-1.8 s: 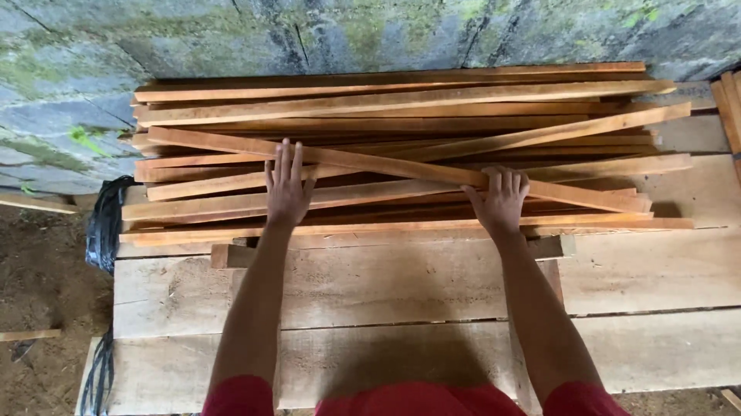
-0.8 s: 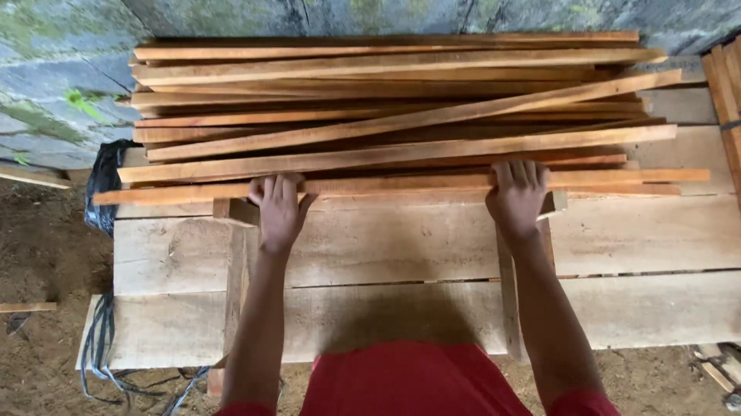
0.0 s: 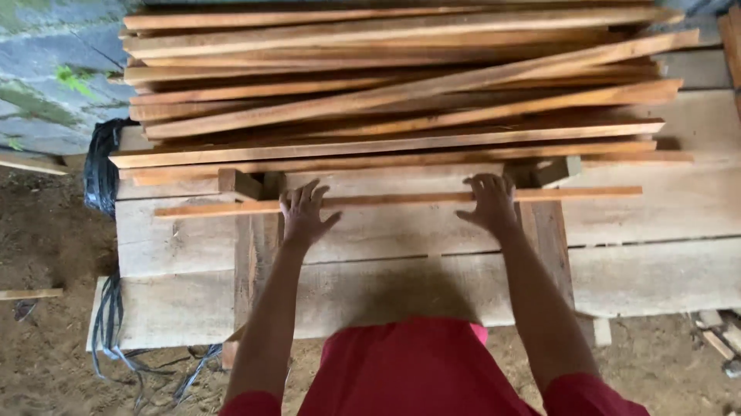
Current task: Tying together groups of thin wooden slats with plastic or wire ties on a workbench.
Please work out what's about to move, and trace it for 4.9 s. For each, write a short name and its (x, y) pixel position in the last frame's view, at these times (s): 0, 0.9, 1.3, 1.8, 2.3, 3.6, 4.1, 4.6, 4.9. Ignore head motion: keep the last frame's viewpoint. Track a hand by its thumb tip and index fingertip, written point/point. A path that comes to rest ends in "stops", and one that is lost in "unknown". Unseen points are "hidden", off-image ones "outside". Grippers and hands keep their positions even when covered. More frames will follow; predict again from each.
short orange wooden slat: (399, 199) (403, 212) (414, 221) (413, 237) (413, 241) (413, 284) (416, 262) (411, 279) (414, 278)
left hand: (341, 215)/(328, 188) (337, 215)/(333, 197) (341, 219)/(331, 207) (336, 242)/(330, 223) (333, 238)/(331, 223) (333, 276)/(335, 270) (334, 258)/(334, 250) (336, 268)/(330, 255) (333, 268)/(332, 261)
right hand: (457, 214)/(465, 180) (462, 212)/(471, 193) (465, 219)/(477, 195) (471, 232)/(476, 213) (477, 232)/(477, 211) (472, 266)/(475, 251) (480, 251)/(477, 239) (477, 267)/(475, 251) (476, 269)/(476, 258)

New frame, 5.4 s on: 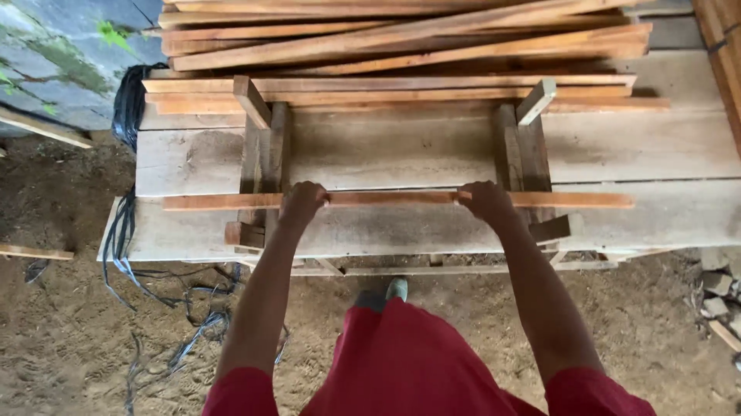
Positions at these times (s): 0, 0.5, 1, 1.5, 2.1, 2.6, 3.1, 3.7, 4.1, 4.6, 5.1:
short orange wooden slat: (398, 199) (401, 216) (402, 216) (403, 221) (399, 226) stops
long reddish-brown wooden slat: (417, 59) (417, 59) (417, 59) (417, 59) (417, 59) (417, 44) (413, 44) outside (417, 61) (407, 98) (400, 118)
left hand: (322, 204)/(324, 196) (324, 221)/(325, 200) (329, 219)/(327, 212) (336, 222)/(329, 211) (329, 176)/(317, 180) (334, 96)/(328, 83) (344, 91)/(333, 76) (347, 45)/(329, 33) (343, 104)/(330, 94) (339, 136)/(329, 127) (342, 135)/(341, 129)
right hand: (451, 199)/(457, 190) (463, 223)/(466, 206) (465, 220)/(466, 215) (450, 215)/(469, 210) (464, 152)/(471, 154) (465, 78)/(462, 69) (446, 76)/(449, 59) (471, 30)/(486, 13) (479, 95)/(487, 82) (457, 130)/(466, 116) (449, 135)/(452, 138)

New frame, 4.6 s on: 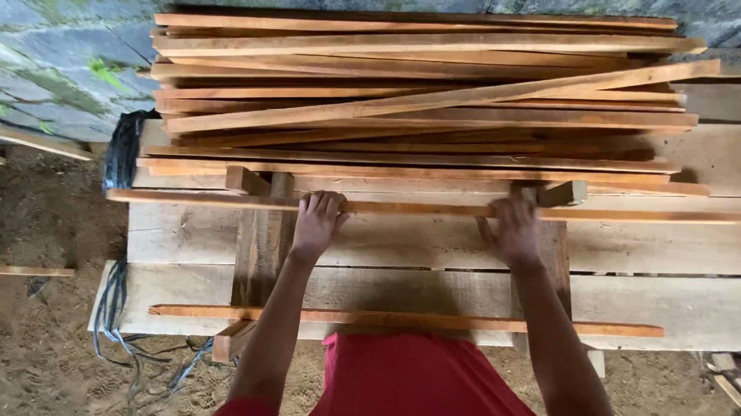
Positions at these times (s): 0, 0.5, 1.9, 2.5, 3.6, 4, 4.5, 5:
long reddish-brown wooden slat: (426, 209) (417, 208) (420, 239) (418, 245) (412, 267) (415, 270) (420, 282) (419, 305)
left hand: (350, 213)/(339, 201) (352, 204)/(352, 194) (348, 245)/(356, 224) (354, 261)/(356, 240) (342, 263)/(341, 257) (346, 268)/(342, 253) (352, 274)/(351, 270) (354, 288)/(346, 293)
right hand: (477, 216)/(488, 203) (467, 208)/(470, 206) (477, 234)/(482, 229) (475, 249)/(479, 240) (471, 272)/(479, 269) (471, 269)/(480, 261) (467, 285)/(476, 279) (476, 290)/(481, 302)

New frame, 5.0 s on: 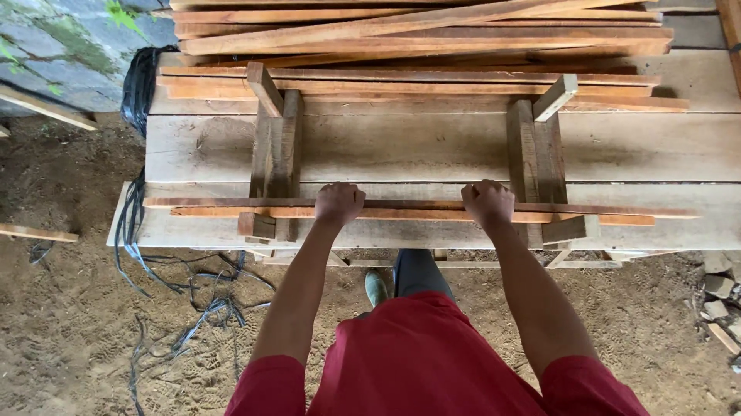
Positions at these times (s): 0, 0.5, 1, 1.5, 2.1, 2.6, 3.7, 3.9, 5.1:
long tan wooden slat: (409, 75) (409, 75) (409, 75) (415, 49) (422, 47) (409, 48) (405, 113) (408, 117) (414, 142)
left hand: (357, 194)/(350, 203) (361, 199)/(349, 211) (348, 183)/(346, 187) (344, 77)/(335, 60) (343, 71)/(327, 64) (345, 70)/(322, 55) (337, 119)/(333, 112) (339, 126)/(332, 117) (333, 149)/(336, 141)
right hand: (471, 190)/(476, 201) (472, 187)/(475, 198) (465, 172)/(474, 179) (470, 81)/(477, 63) (469, 68)/(481, 58) (495, 80)/(523, 76) (457, 117)/(461, 115) (460, 128)/(466, 121) (477, 149)/(476, 140)

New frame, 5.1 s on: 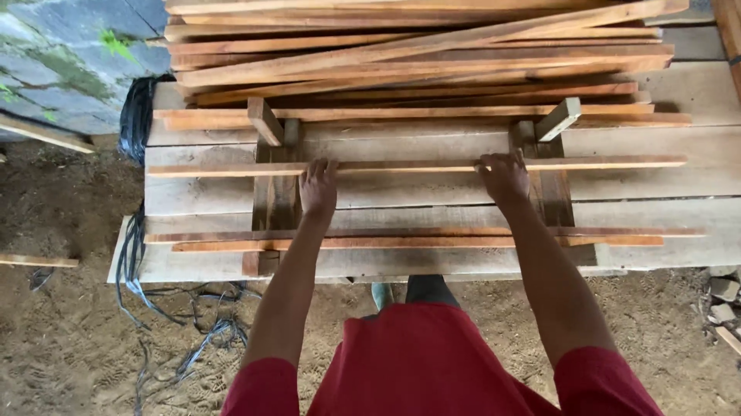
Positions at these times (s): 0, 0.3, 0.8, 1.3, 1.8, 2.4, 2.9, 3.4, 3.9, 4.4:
long tan wooden slat: (417, 166) (412, 173) (414, 179) (417, 190) (415, 202) (414, 211) (416, 228) (412, 218) stops
light orange wooden slat: (405, 112) (405, 112) (405, 112) (405, 112) (405, 112) (405, 112) (405, 112) (405, 112) (396, 113) (403, 81)
left hand: (333, 173)/(336, 164) (330, 178)/(332, 174) (339, 195)/(333, 186) (341, 198)/(333, 193) (343, 202)/(334, 198) (342, 208)/(340, 208) (341, 212)/(335, 221) (338, 176)/(333, 184) (328, 126)/(323, 99) (313, 88)/(307, 74)
right hand: (481, 168)/(480, 159) (476, 176)/(480, 170) (476, 180)/(478, 174) (475, 193)/(485, 188) (468, 205)/(477, 198) (468, 211)/(473, 202) (467, 208)/(482, 222) (466, 170)/(473, 178) (467, 121)/(469, 97) (485, 92)/(494, 70)

